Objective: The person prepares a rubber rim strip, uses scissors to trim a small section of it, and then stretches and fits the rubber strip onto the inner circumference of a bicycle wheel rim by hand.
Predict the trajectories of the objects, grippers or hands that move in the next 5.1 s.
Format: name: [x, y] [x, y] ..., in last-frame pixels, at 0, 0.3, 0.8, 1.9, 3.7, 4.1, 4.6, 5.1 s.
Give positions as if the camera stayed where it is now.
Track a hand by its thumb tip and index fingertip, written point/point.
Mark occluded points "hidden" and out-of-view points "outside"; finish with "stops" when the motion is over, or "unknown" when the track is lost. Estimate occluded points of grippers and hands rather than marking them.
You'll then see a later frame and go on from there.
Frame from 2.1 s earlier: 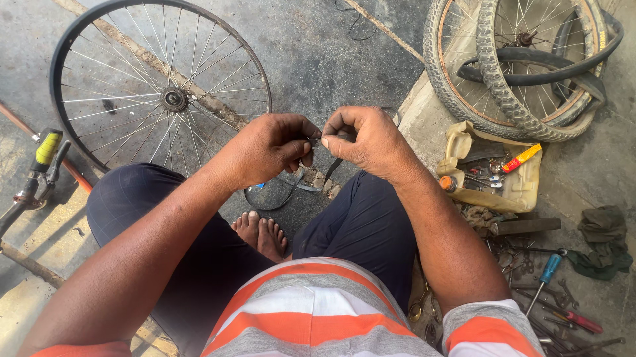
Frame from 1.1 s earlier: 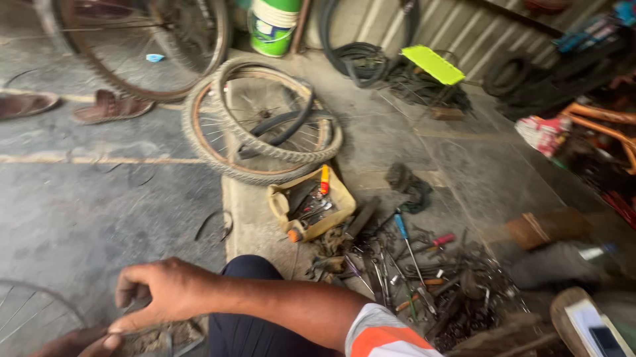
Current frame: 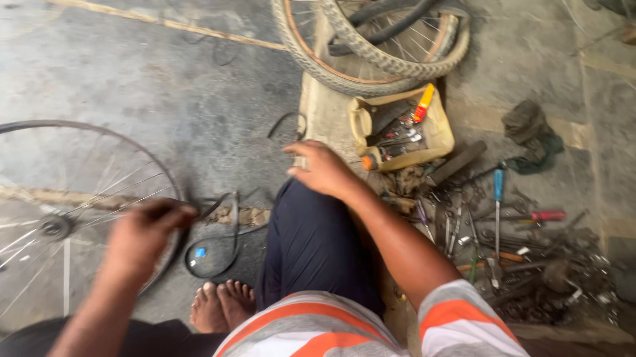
black rubber rim strip: [231, 216] [157, 201] [164, 157] [234, 178] hidden [127, 183] [174, 136] [191, 142]
brass-handled scissors: [396, 266] [396, 266] [396, 266] [396, 266] [333, 162] [279, 141] [224, 94] [242, 98]
dark flat rectangular block: hidden [406, 245] [397, 231] [383, 207] [395, 256] hidden hidden hidden
left hand: [187, 210]/[190, 209] [196, 182]/[202, 182] [224, 162]/[225, 159] [278, 137]/[280, 132] [55, 171]/[44, 162] [203, 170]/[203, 159] [217, 166]/[214, 167] [213, 172]/[210, 179]
right hand: [295, 170]/[291, 149] [410, 203]/[414, 196] [393, 240]/[405, 229] [381, 220]/[390, 204] [342, 184]/[344, 170] [278, 152]/[279, 144] [221, 111]/[222, 107] [250, 115]/[254, 104]

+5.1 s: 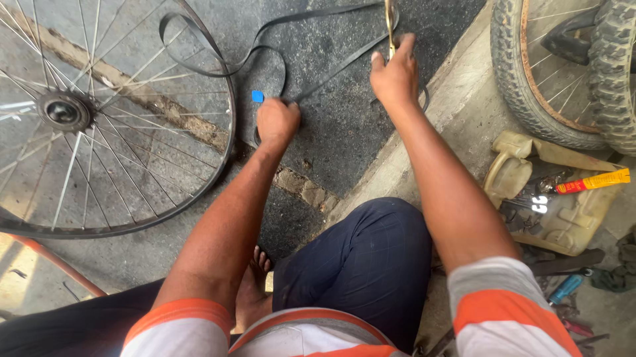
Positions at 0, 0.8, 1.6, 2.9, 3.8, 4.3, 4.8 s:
brass-handled scissors: [391, 30] [345, 82] [342, 85] [332, 81] [337, 81] [336, 77] [335, 73]
left hand: [293, 101]/[283, 105] [295, 90]/[284, 98] [304, 105]/[310, 76] [311, 131]/[308, 77] [309, 115]/[308, 72] [310, 128]/[306, 76] [309, 118]/[306, 71]
right hand: [379, 53]/[394, 40] [349, 107]/[357, 106] [349, 106]/[358, 104] [342, 100]/[351, 96] stops

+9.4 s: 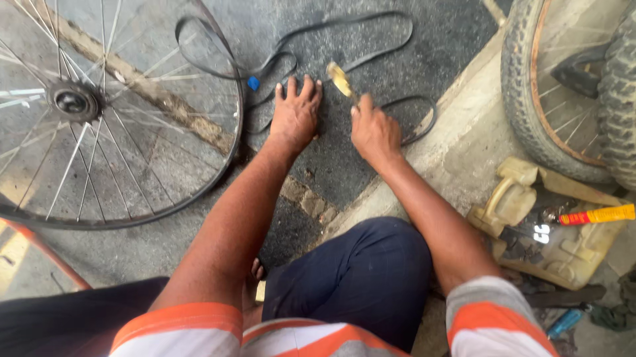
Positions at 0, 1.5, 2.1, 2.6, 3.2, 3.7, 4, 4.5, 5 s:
black rubber rim strip: [292, 43] [293, 37] [311, 55] [340, 74] [405, 284] [421, 278] [336, 293] [269, 256] [226, 227]
brass-handled scissors: [344, 84] [347, 76] [467, 263] outside stops
left hand: [317, 132]/[316, 79] [318, 133]/[319, 78] [284, 132]/[279, 109] [348, 165]/[356, 153] [328, 310]/[343, 300] [226, 258]/[228, 253] [84, 240]/[112, 228] [17, 192]/[27, 186] [25, 160]/[35, 155]
right hand: [354, 113]/[365, 109] [357, 108]/[367, 102] [445, 273]/[453, 275] [457, 286]/[455, 270] [589, 269]/[503, 217] outside outside outside/[596, 314] outside/[522, 291]

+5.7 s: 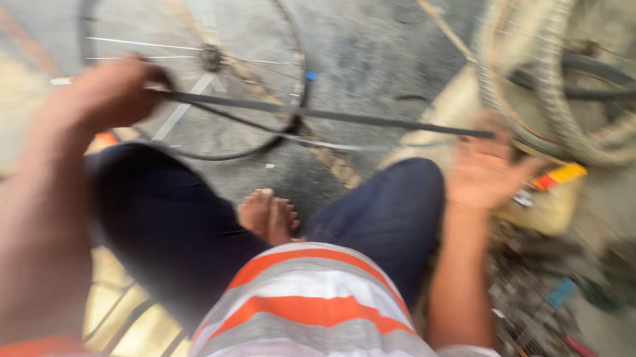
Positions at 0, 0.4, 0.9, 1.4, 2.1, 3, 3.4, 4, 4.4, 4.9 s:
black rubber rim strip: [323, 114] [391, 130] [392, 140] [379, 139] [418, 145] [421, 142] [373, 155] [368, 156] [363, 143] [359, 149]
left hand: [158, 99]/[168, 93] [211, 138]/[213, 143] [218, 141]/[211, 132] [199, 138]/[190, 134] [327, 147]/[343, 108] [355, 182]/[381, 176] [359, 171]/[372, 160] [366, 171]/[370, 163] [363, 157]/[374, 170] [367, 163]/[372, 153]
right hand: [548, 161]/[503, 120] [593, 147]/[578, 118] [624, 175]/[605, 131] outside/[607, 124] [633, 152]/[558, 101] [574, 78]/[501, 57] [411, 128]/[411, 109] [376, 168]/[381, 158] [377, 179]/[376, 167] [377, 180]/[378, 170]

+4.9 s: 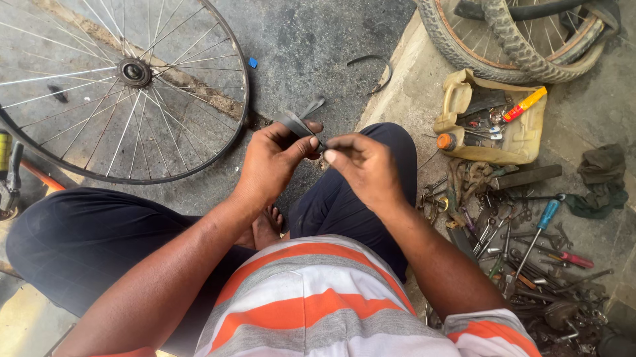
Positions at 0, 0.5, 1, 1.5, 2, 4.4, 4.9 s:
black rubber rim strip: [303, 127] [308, 131] [308, 131] [308, 131] [319, 131] [293, 115] [294, 117]
left hand: [314, 140]/[318, 128] [320, 151]/[323, 138] [319, 150]/[322, 137] [319, 153]/[322, 138] [320, 156]/[322, 144] [296, 117]/[295, 102] [287, 113]/[274, 96]
right hand: [330, 154]/[329, 144] [332, 154]/[326, 154] [332, 155]/[330, 149] [329, 157]/[333, 150] [337, 168]/[342, 154] unknown

